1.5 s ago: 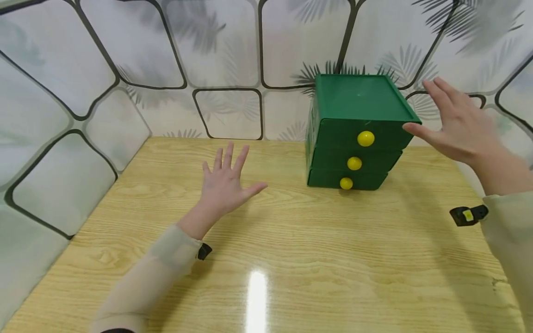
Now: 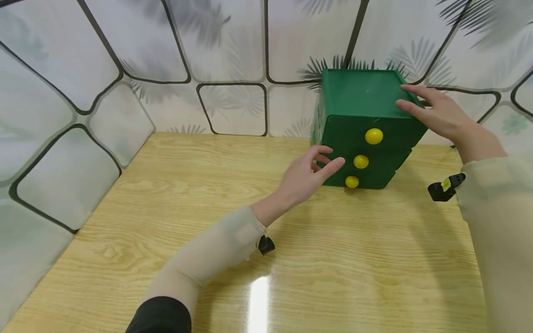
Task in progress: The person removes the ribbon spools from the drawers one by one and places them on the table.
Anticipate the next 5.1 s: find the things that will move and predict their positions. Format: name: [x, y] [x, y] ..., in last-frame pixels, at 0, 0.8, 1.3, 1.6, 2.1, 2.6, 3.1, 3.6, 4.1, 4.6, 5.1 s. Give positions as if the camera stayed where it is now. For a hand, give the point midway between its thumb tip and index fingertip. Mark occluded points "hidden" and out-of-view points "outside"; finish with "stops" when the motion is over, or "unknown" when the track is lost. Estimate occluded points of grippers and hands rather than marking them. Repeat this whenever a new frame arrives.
green drawer with yellow knob: [374, 131] [374, 131] [374, 131] [374, 131] [374, 131] [374, 133] [377, 142] [381, 157] [384, 168] [386, 178] [387, 183]
left hand: [337, 156] [371, 147] [377, 146] [378, 145] [380, 141] [380, 144] [384, 155] [390, 170] [392, 184] [395, 195] [395, 200]

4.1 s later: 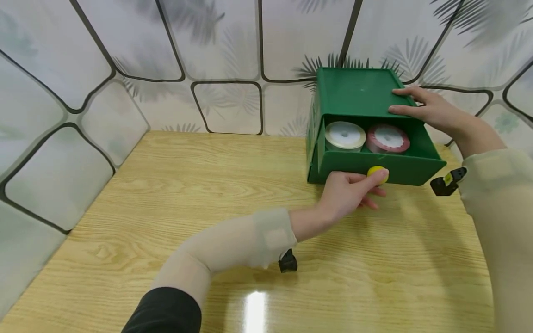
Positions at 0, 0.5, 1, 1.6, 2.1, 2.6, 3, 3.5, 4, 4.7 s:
green drawer with yellow knob: [378, 167] [380, 177] [381, 182] stops
cream ribbon spool: [345, 137] [345, 137] [345, 137] [345, 137] [345, 137] [345, 137] [345, 137] [345, 137] [345, 137] [351, 153]
left hand: [386, 183] [389, 194] [390, 199] [377, 202] [323, 198] [295, 149] [321, 119] [360, 137] [362, 150] [366, 156]

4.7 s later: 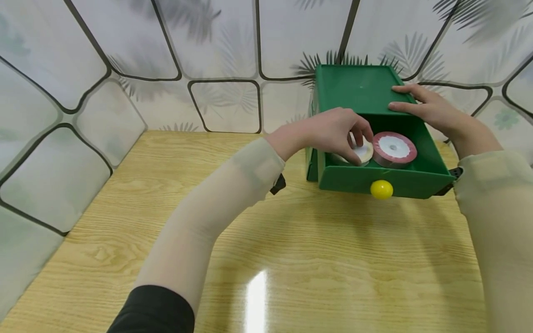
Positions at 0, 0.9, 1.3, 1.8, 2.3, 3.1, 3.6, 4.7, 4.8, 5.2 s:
cream ribbon spool: [352, 149] [352, 150] [352, 151] [356, 147] [359, 143] [349, 112] [312, 111] [248, 146] [242, 147] [227, 153]
left hand: [366, 154] [361, 151] [359, 152] [363, 149] [369, 143] [360, 114] [322, 114] [254, 149] [250, 150] [232, 154]

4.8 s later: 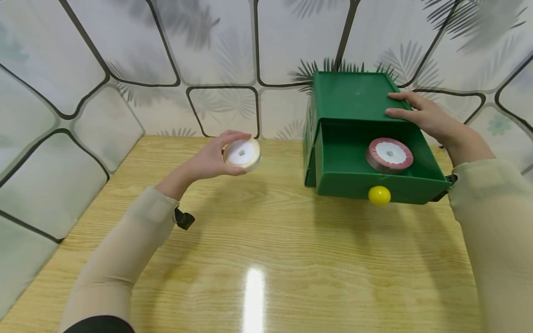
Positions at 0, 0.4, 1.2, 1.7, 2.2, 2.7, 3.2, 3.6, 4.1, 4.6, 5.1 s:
cream ribbon spool: [242, 154] [226, 159] [215, 163] [215, 167] stops
left hand: [248, 155] [231, 159] [219, 160] [220, 165] [218, 165] [221, 152] [249, 134] [303, 126] [363, 122] [393, 148] [389, 155]

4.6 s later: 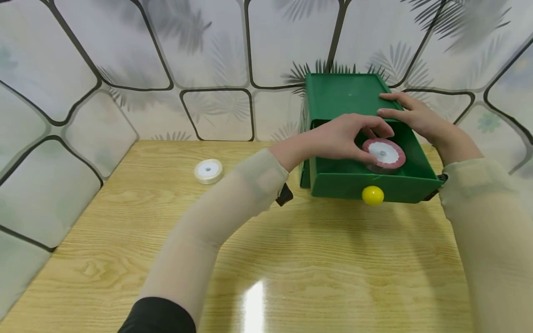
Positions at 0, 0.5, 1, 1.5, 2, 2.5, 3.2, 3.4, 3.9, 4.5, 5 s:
pink ribbon spool: [383, 155] [384, 156] [380, 157] [364, 160] [363, 160] [362, 159] [366, 159] [369, 157] [374, 150] [373, 144] [356, 125]
left hand: [385, 148] [382, 155] [379, 161] [362, 165] [368, 160] [369, 157] [370, 159] [373, 157] [377, 150] [376, 145] [356, 125]

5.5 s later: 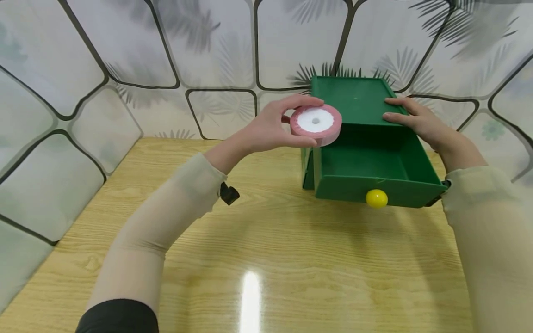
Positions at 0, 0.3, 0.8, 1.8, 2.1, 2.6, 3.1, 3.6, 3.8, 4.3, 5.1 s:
pink ribbon spool: [316, 124] [291, 133] [271, 148] [245, 162] [244, 164] [245, 169] stops
left hand: [319, 123] [293, 133] [274, 148] [247, 160] [245, 163] [245, 168] [244, 169] [245, 163] [248, 161] [264, 168] [325, 207]

